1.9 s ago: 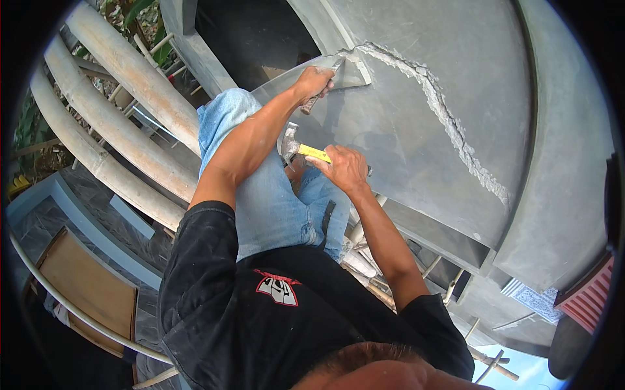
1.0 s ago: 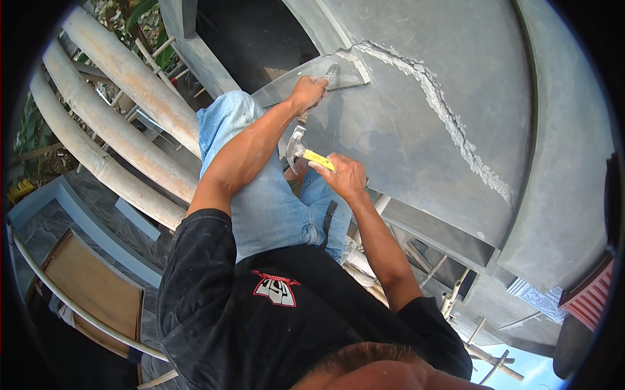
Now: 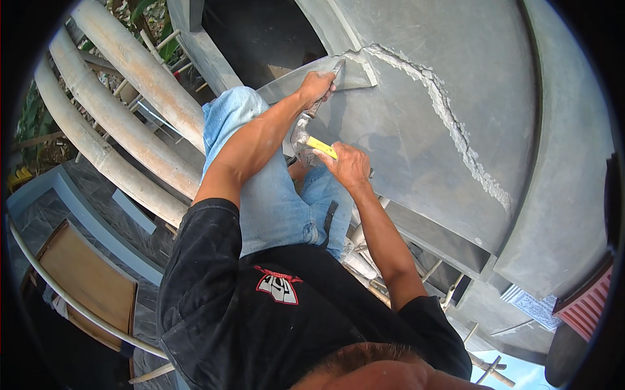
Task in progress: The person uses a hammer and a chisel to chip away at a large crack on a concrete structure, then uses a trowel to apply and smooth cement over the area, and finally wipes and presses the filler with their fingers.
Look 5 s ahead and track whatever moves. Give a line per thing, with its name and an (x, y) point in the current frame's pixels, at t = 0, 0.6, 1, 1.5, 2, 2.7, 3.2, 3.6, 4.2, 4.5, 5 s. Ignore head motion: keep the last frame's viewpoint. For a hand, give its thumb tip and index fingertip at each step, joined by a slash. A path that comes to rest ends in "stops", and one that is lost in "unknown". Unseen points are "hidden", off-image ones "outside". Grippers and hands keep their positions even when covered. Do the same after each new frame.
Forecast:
yellow-handled claw hammer: (317, 145) (313, 151) (311, 150) (310, 154) (321, 155) (318, 146) (313, 150) (316, 146) (311, 160) (314, 154) (320, 146)

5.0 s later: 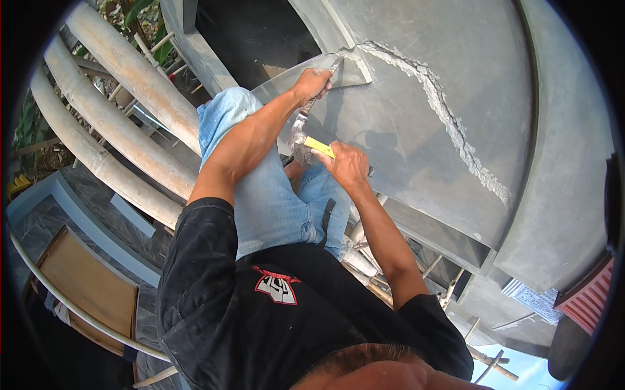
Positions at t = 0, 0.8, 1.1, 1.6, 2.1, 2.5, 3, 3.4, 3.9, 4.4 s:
yellow-handled claw hammer: (315, 144) (311, 153) (311, 146) (306, 153) (310, 144) (308, 152) (308, 146) (308, 143) (304, 148) (306, 150)

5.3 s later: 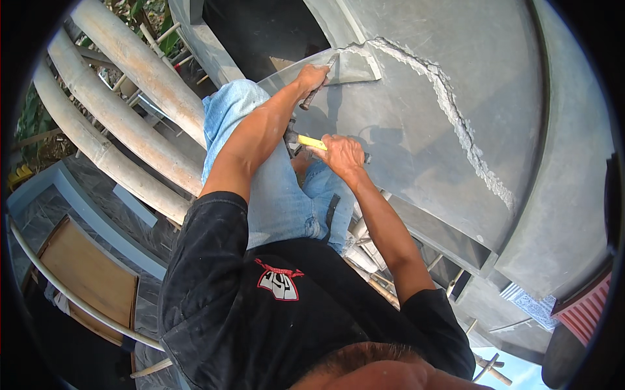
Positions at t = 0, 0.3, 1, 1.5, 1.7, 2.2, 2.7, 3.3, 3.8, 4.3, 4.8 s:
yellow-handled claw hammer: (310, 142) (314, 135) (313, 137) (316, 147) (316, 146) (315, 138) (313, 149) (315, 142) (310, 143) (315, 155) (326, 108)
steel chisel: (318, 83) (321, 82) (320, 83) (323, 84) (323, 84) (325, 82) (323, 84) (324, 84) (319, 83) (314, 78) (279, 73)
left hand: (331, 68)/(330, 78) (331, 69)/(330, 78) (333, 69)/(329, 80) (333, 69)/(329, 82) (334, 70)/(331, 83) (335, 71)/(333, 81) (334, 72)/(331, 85) (336, 71)/(332, 82) (334, 69)/(331, 80) (324, 67)/(325, 74) (286, 60)/(292, 65)
right hand: (313, 148)/(332, 145) (311, 146)/(330, 144) (311, 147)/(331, 146) (316, 155)/(332, 155) (317, 156)/(333, 155) (314, 150)/(332, 148) (314, 159)/(330, 156) (317, 150)/(337, 149) (315, 151)/(334, 149) (314, 164)/(330, 168) (329, 124)/(337, 124)

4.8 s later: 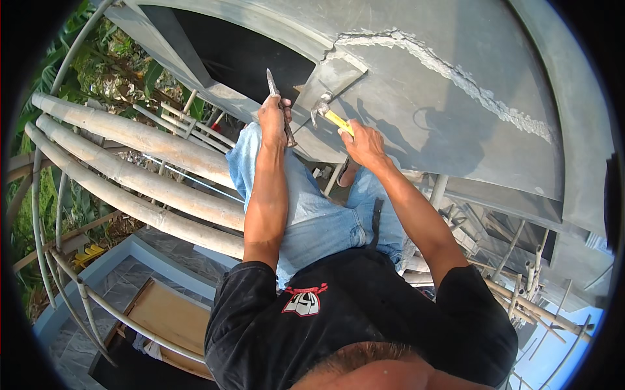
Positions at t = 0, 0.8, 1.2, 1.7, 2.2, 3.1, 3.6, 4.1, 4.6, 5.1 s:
yellow-handled claw hammer: (336, 120) (322, 80) (321, 84) (324, 81) (322, 81) (319, 82) (323, 78) (320, 78) (320, 79) (325, 76)
right hand: (345, 133)/(354, 129) (329, 87)/(338, 87) (331, 91)/(340, 90) (330, 89)/(338, 89) (328, 89)/(336, 89) (326, 90)/(334, 92) (327, 87)/(335, 88) (328, 87)/(337, 87) (330, 88)/(339, 88) (333, 83)/(344, 84)

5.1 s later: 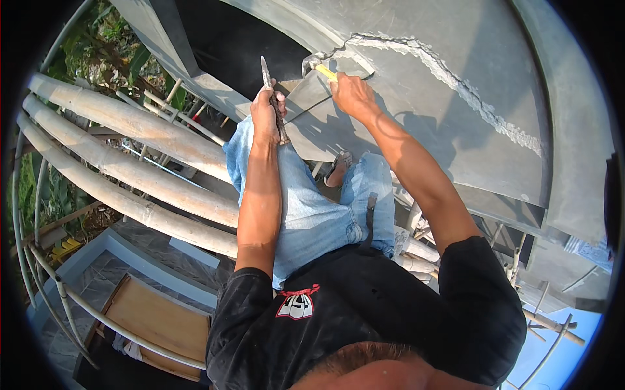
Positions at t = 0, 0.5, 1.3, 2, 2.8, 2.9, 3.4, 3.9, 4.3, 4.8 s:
yellow-handled claw hammer: (326, 72) (318, 76) (320, 71) (323, 70) (339, 95) (345, 107) (360, 160) (362, 166) (366, 172) (364, 172)
steel chisel: (273, 99) (272, 100) (273, 98) (273, 99) (282, 99) (292, 99) (307, 84) (306, 82) (311, 83) (305, 84)
left hand: (269, 88)/(277, 81) (268, 88)/(276, 80) (269, 88)/(276, 80) (270, 88)/(276, 80) (283, 89)/(289, 84) (296, 91)/(302, 87) (313, 81)/(312, 82) (316, 78)/(313, 81) (317, 80)/(314, 77) (312, 79)/(308, 79)
right hand: (335, 80)/(344, 82) (327, 85)/(336, 86) (325, 82)/(334, 83) (327, 80)/(335, 81) (343, 105)/(350, 105) (348, 118)/(354, 117) (361, 169)/(361, 172) (364, 174)/(363, 175) (366, 180)/(365, 185) (364, 181)/(364, 185)

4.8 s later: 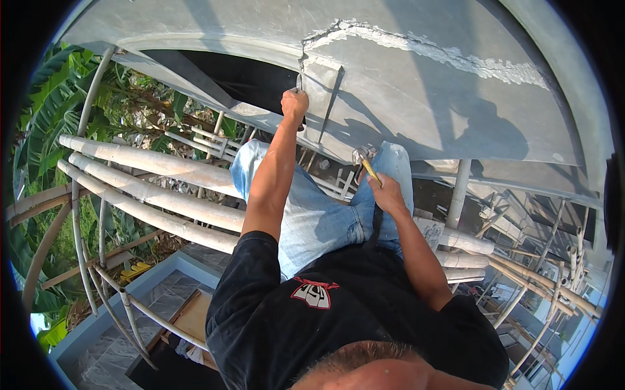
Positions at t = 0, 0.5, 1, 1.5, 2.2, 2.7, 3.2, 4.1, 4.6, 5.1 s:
steel chisel: (299, 99) (303, 97) (302, 100) (303, 103) (300, 100) (302, 94) (304, 99) (304, 89) (304, 86) (301, 98)
left hand: (302, 94)/(302, 94) (306, 95)/(304, 93) (306, 93)/(303, 91) (307, 97)/(303, 95) (302, 94)/(298, 90) (306, 91)/(303, 86) (309, 91)/(305, 91) (305, 83)/(308, 82) (307, 80)/(309, 81) (308, 89)/(308, 90)

